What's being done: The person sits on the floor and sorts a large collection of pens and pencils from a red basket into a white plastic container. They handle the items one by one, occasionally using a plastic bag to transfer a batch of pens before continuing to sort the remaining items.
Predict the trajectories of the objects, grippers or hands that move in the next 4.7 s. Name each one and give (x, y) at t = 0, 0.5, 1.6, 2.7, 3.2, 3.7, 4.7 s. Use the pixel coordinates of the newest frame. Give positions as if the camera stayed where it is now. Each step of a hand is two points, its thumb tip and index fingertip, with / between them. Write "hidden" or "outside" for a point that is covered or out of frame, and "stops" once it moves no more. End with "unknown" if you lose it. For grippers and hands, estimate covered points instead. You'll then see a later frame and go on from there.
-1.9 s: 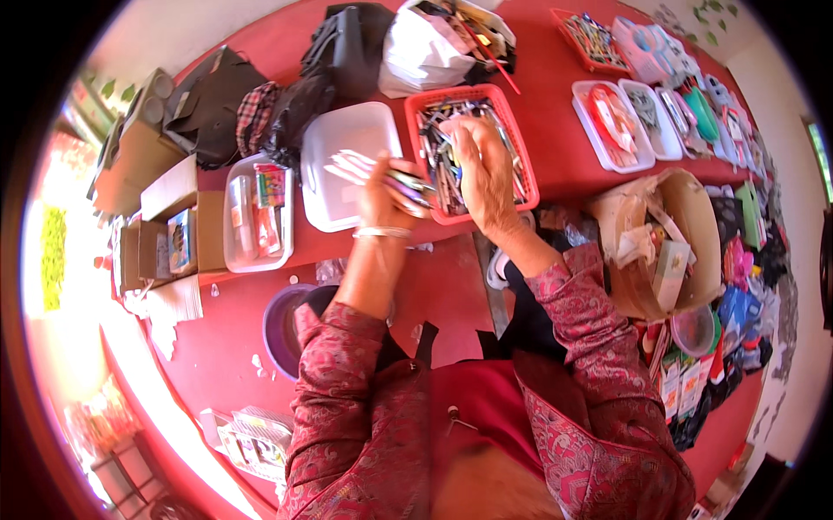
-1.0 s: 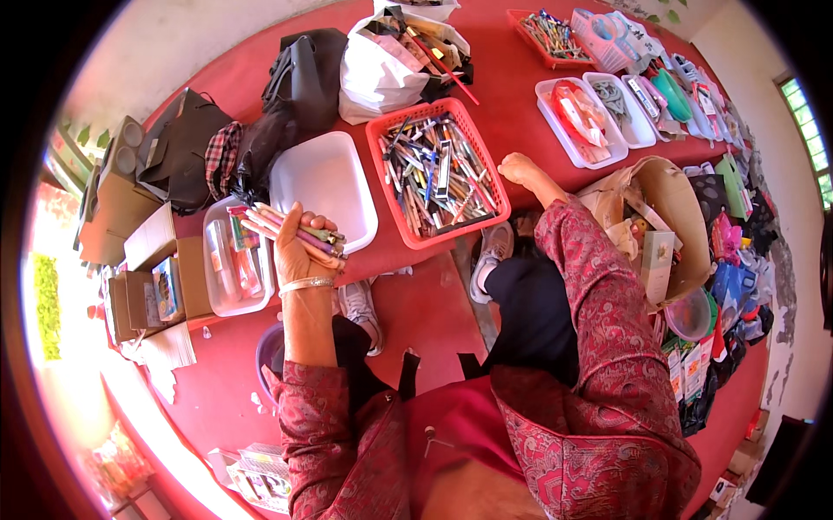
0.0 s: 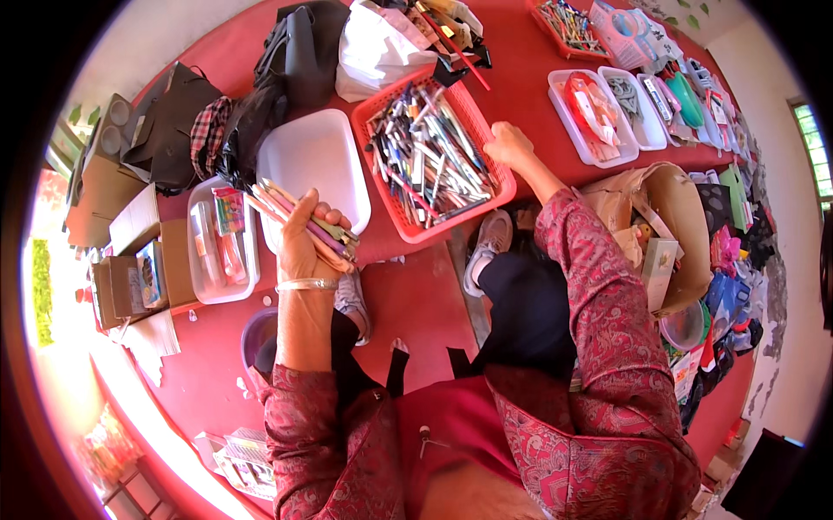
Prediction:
few white pens: hidden hidden hidden (415, 128) (407, 95) (448, 113) (458, 194)
left hand: (311, 187)/(309, 203) (321, 186)/(317, 200) (332, 187)/(327, 201) (320, 185)/(318, 194) (323, 186)/(317, 200) (327, 182)/(322, 197) (317, 179)/(316, 194)
right hand: (490, 144)/(495, 142) (492, 141)/(497, 143) (443, 152)/(456, 150) (431, 153)/(444, 139) (418, 121)/(437, 109) (426, 119)/(451, 123) (452, 152)/(441, 143)

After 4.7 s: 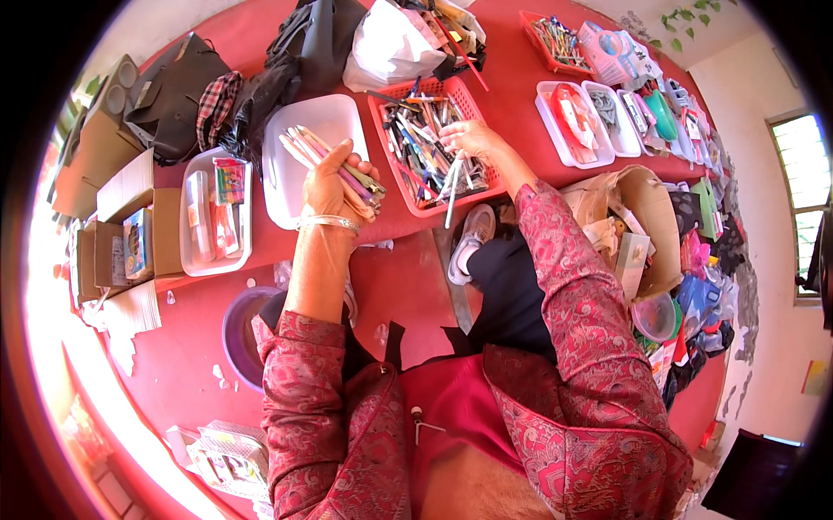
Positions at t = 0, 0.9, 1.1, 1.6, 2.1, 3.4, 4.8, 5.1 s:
bundle of pastel pens: (335, 172) (332, 169) (329, 172) (332, 172) (350, 167) (198, 401) (244, 237) (234, 249)
crumpled white plastic bag: (377, 244) (377, 244) (377, 244) (377, 244) (377, 244) (377, 244) (412, 275) (414, 275)
few white pens: (454, 182) (467, 174) (486, 169) (461, 134) (440, 143) hidden hidden hidden
left hand: (348, 140)/(345, 154) (347, 137)/(345, 149) (343, 142)/(344, 148) (344, 141)/(343, 152) (370, 142)/(368, 147) (179, 387)/(177, 375) (238, 212)/(239, 212) (224, 226)/(225, 232)
right hand: (452, 144)/(442, 135) (468, 172)/(471, 174) (487, 152)/(489, 150) (455, 146)/(461, 146) (432, 136)/(435, 144) (467, 204)/(460, 213) (435, 258)/(435, 255) (349, 281)/(346, 268)

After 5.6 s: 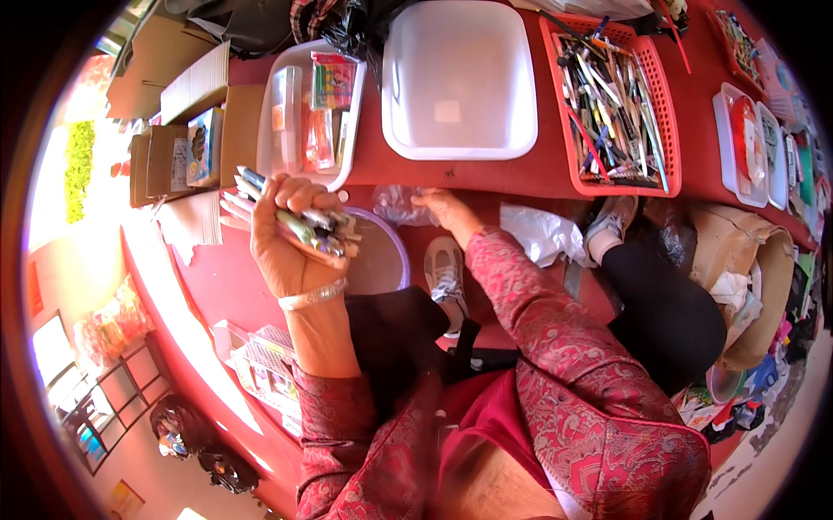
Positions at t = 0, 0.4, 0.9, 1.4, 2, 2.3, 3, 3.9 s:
bundle of pastel pens: (292, 216) (304, 188) (400, 250) (549, 143) (614, 87) (568, 87) (613, 129) (526, 80)
translucent plastic bag: (402, 204) (505, 246) (715, 334) hidden hidden (793, 226) (745, 345) (756, 385)
left hand: (271, 182)/(276, 177) (295, 153)/(297, 156) (429, 207)/(423, 219) (600, 151)/(594, 112) (651, 89)/(646, 64) (623, 89)/(615, 90) (642, 161)/(637, 116) (594, 119)/(573, 99)
right hand: (417, 195)/(415, 188) (526, 222)/(523, 221) (720, 202)/(726, 177) unknown

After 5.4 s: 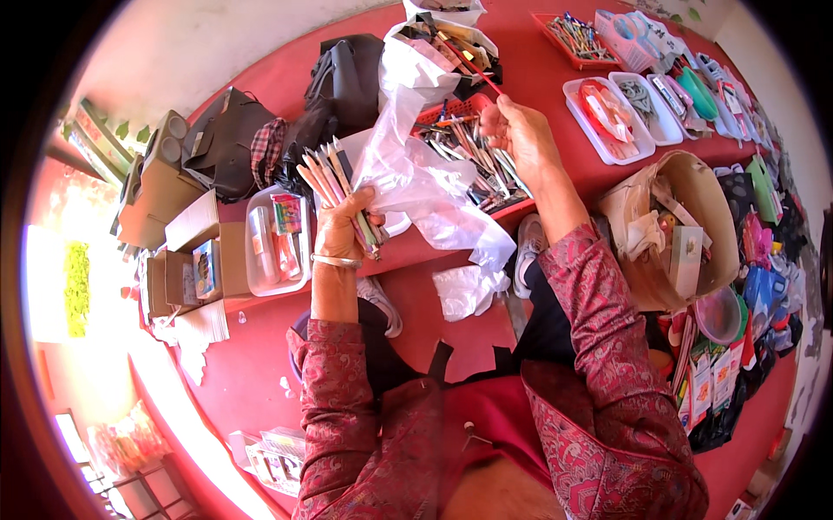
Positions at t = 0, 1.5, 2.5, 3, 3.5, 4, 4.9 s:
bundle of pastel pens: (341, 198) (314, 195) (326, 190) (387, 203) (376, 203) (361, 200) (338, 204)
translucent plastic bag: (419, 182) (374, 166) (419, 170) (453, 176) (435, 192) (455, 154) (431, 186)
left hand: (365, 189)/(365, 189) (341, 179)/(339, 180) (354, 179)/(349, 173) (412, 189)/(410, 189) (407, 194)/(395, 188) (389, 200)/(377, 193) (368, 192)/(354, 187)
right hand: (497, 97)/(479, 117) (453, 221)/(449, 223) (440, 180)/(453, 179) (414, 201)/(430, 196) (434, 179)/(436, 186) (521, 114)/(515, 114) (463, 173)/(460, 169)

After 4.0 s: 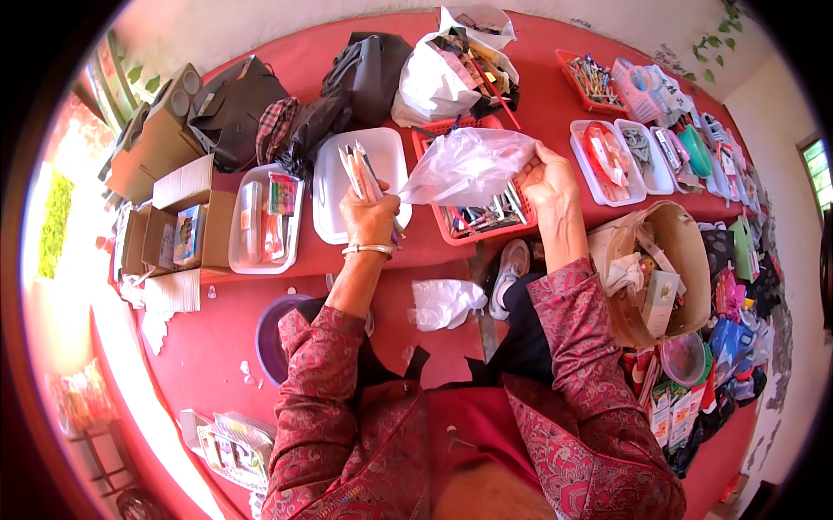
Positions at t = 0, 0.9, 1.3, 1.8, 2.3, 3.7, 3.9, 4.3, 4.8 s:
bundle of pastel pens: (370, 192) (346, 191) (378, 201) (430, 242) (433, 241) (392, 197) (383, 193) (371, 193) (342, 194)
translucent plastic bag: (469, 166) (441, 192) (465, 185) (431, 193) (439, 172) (382, 155) (373, 152) (359, 145) (342, 160)
left hand: (397, 197)/(386, 188) (378, 186)/(365, 178) (411, 211)/(406, 202) (452, 240)/(449, 235) (451, 246)/(450, 238) (407, 181)/(412, 188) (382, 172)/(389, 179) (378, 179)/(385, 178) (338, 171)/(340, 168)
right hand: (535, 142)/(530, 141) (474, 186)/(471, 181) (488, 152)/(488, 170) (451, 165)/(450, 168) (454, 144)/(458, 142) (442, 183)/(436, 168) (463, 159)/(451, 140) (450, 146)/(449, 154) (414, 194)/(421, 187)

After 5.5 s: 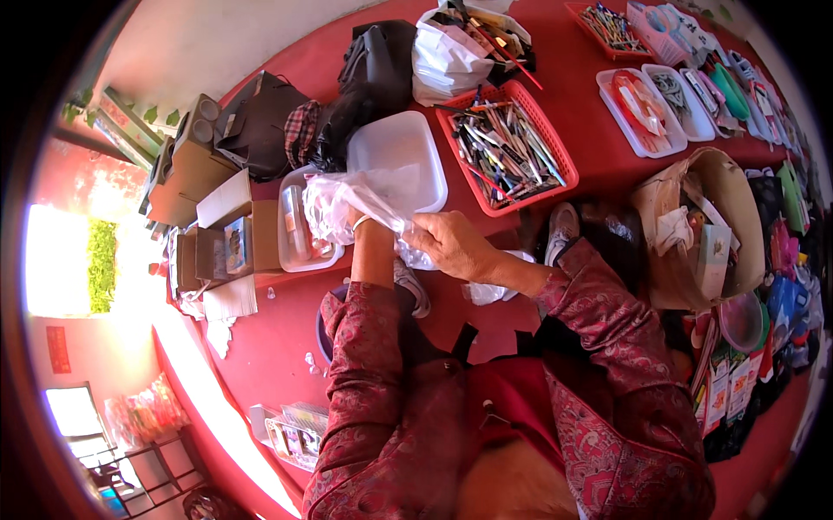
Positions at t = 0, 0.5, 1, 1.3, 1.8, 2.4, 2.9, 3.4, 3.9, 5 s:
bundle of pastel pens: (354, 214) (400, 194) (410, 198) (396, 207) (400, 201) (386, 206) (386, 206) (386, 206) hidden hidden
translucent plastic bag: (364, 204) (403, 191) (414, 193) (384, 184) (396, 199) (379, 204) (380, 201) (381, 204) (399, 198) (383, 198)
left hand: (360, 174)/(368, 169) (384, 172)/(392, 173) (387, 207)/(385, 201) (321, 195)/(328, 190) (367, 213)/(370, 214) (351, 216)/(347, 221) (352, 220)/(349, 220) (359, 214)/(349, 222) (362, 213)/(356, 213) (454, 215)/(456, 191)
right hand: (411, 227)/(416, 224) (442, 167)/(455, 172) (451, 151)/(459, 153) (405, 126)/(406, 126) (440, 163)/(439, 159) (403, 176)/(402, 172) (408, 218)/(407, 218) (421, 189)/(418, 183) (404, 222)/(398, 216) (464, 130)/(471, 130)

